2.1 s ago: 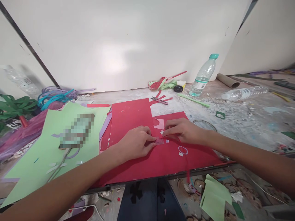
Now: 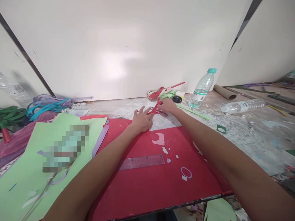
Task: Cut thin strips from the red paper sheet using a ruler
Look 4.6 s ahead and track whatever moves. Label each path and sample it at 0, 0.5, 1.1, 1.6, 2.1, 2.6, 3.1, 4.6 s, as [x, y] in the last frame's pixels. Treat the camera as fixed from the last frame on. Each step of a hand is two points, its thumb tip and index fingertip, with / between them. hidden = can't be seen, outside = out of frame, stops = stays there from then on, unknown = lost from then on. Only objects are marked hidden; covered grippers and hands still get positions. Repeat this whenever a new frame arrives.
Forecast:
red paper sheet: [137, 155] [137, 155] [137, 155] [137, 155] [131, 152] [135, 154] [135, 152] [141, 191]
clear plastic ruler: [142, 162] [142, 162] [142, 162] [142, 162] [139, 160] [154, 142] [154, 141] [147, 162]
thin red paper strip: [156, 107] [155, 109] [155, 109] [154, 111] [158, 115] [158, 115] [158, 115] hidden
small metal snips: [161, 112] [160, 111] [161, 101] [155, 111] [159, 113] stops
left hand: [152, 118]/[154, 116] [152, 119]/[153, 115] [151, 119]/[153, 115] [148, 115]/[150, 109] outside/[143, 181] [136, 213]/[139, 170] [135, 184]/[139, 163] [153, 179]/[146, 138]
right hand: [160, 107]/[162, 109] [159, 112]/[165, 113] [161, 104]/[165, 106] [155, 119]/[158, 120] [158, 167]/[161, 161] [162, 150]/[162, 150] [160, 149]/[163, 150] [151, 124]/[152, 124]

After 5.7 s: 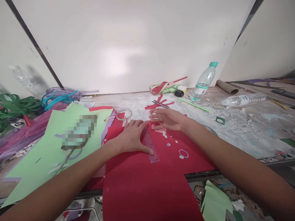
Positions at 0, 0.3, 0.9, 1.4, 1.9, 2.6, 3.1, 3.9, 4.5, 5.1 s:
left hand: [155, 155]/[150, 124] [154, 156]/[152, 118] [155, 153]/[153, 124] [156, 153]/[149, 125] [156, 154]/[149, 124] unknown
right hand: [153, 111]/[152, 112] [152, 118]/[151, 115] [152, 124]/[149, 120] [152, 125]/[150, 119] [153, 124]/[150, 120] [153, 124]/[151, 120] [153, 124]/[151, 120] [154, 124]/[151, 120] [152, 124]/[150, 120] [150, 126]/[149, 120]

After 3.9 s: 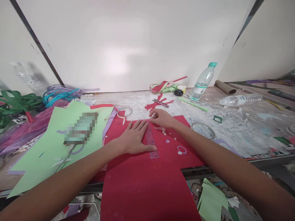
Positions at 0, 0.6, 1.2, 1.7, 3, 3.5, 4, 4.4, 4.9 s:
red paper sheet: hidden hidden [144, 166] [144, 166] [143, 166] [144, 166] [143, 166] [140, 154] [140, 151]
clear plastic ruler: hidden hidden [151, 140] [151, 140] [151, 141] [151, 140] [151, 140] [147, 131] [149, 138]
thin red paper strip: hidden hidden hidden [148, 122] [150, 125] [152, 128] [152, 129] [149, 119] [145, 117]
right hand: [153, 122]/[151, 118] [151, 122]/[150, 118] [150, 123]/[149, 118] [152, 126]/[149, 119] [155, 133]/[150, 122] [156, 139]/[150, 126] [159, 144]/[153, 131] [156, 132]/[151, 124] [155, 129]/[151, 121]

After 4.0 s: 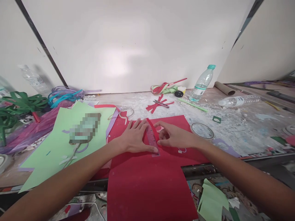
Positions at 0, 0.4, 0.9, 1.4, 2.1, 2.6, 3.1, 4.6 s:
red paper sheet: [145, 164] [142, 153] [141, 149] stops
clear plastic ruler: [152, 139] [148, 131] [150, 137] [152, 141] [152, 141] [152, 142] [153, 142] [155, 146]
thin red paper strip: [153, 129] [150, 119] [146, 117] [149, 122] [151, 127] [150, 129] [150, 143] [149, 148]
left hand: [156, 152]/[149, 124] [147, 146]/[145, 118] [158, 148]/[151, 126] [158, 150]/[153, 132] [159, 150]/[153, 133] [160, 151]/[152, 132] [159, 151]/[154, 138] [149, 148]/[157, 136]
right hand: [160, 143]/[154, 131] [157, 132]/[152, 124] [156, 129]/[152, 121] [156, 129]/[153, 122] [156, 132]/[152, 124] [155, 133]/[152, 125] [157, 139]/[153, 130] [159, 139]/[155, 134]

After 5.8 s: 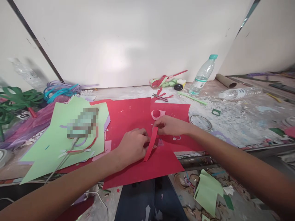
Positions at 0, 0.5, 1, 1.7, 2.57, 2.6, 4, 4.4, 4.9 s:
clear plastic ruler: [158, 143] [157, 143] [156, 143] [141, 144] [141, 144] [141, 144] [141, 144] [139, 144] [141, 139]
thin red paper strip: [151, 143] [165, 154] [178, 158] [157, 94] [157, 96] [157, 96] [158, 94] [157, 95] hidden
left hand: [156, 146]/[150, 144] [155, 146]/[152, 145] [154, 146]/[151, 145] [159, 91]/[157, 101] [153, 101]/[155, 101] [153, 101]/[155, 101] [150, 100]/[154, 94] [144, 180]/[153, 164] [139, 172]/[149, 171]
right hand: [157, 133]/[158, 136] [165, 137]/[157, 143] [172, 137]/[166, 139] [163, 100]/[169, 108] [159, 92]/[162, 91] [160, 92]/[162, 91] [158, 105]/[161, 104] [156, 144]/[159, 140] [157, 143]/[159, 141]

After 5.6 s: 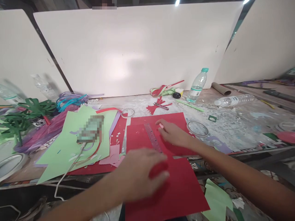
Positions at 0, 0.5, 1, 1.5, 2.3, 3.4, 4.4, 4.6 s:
red paper sheet: [152, 165] [155, 159] [155, 159] [155, 159] hidden [156, 159] stops
left hand: [166, 173]/[166, 160] [162, 149]/[155, 123] stops
right hand: [160, 129]/[157, 126] [161, 111]/[161, 111] [158, 122]/[157, 114] [161, 121]/[159, 116] [159, 121]/[158, 117] stops

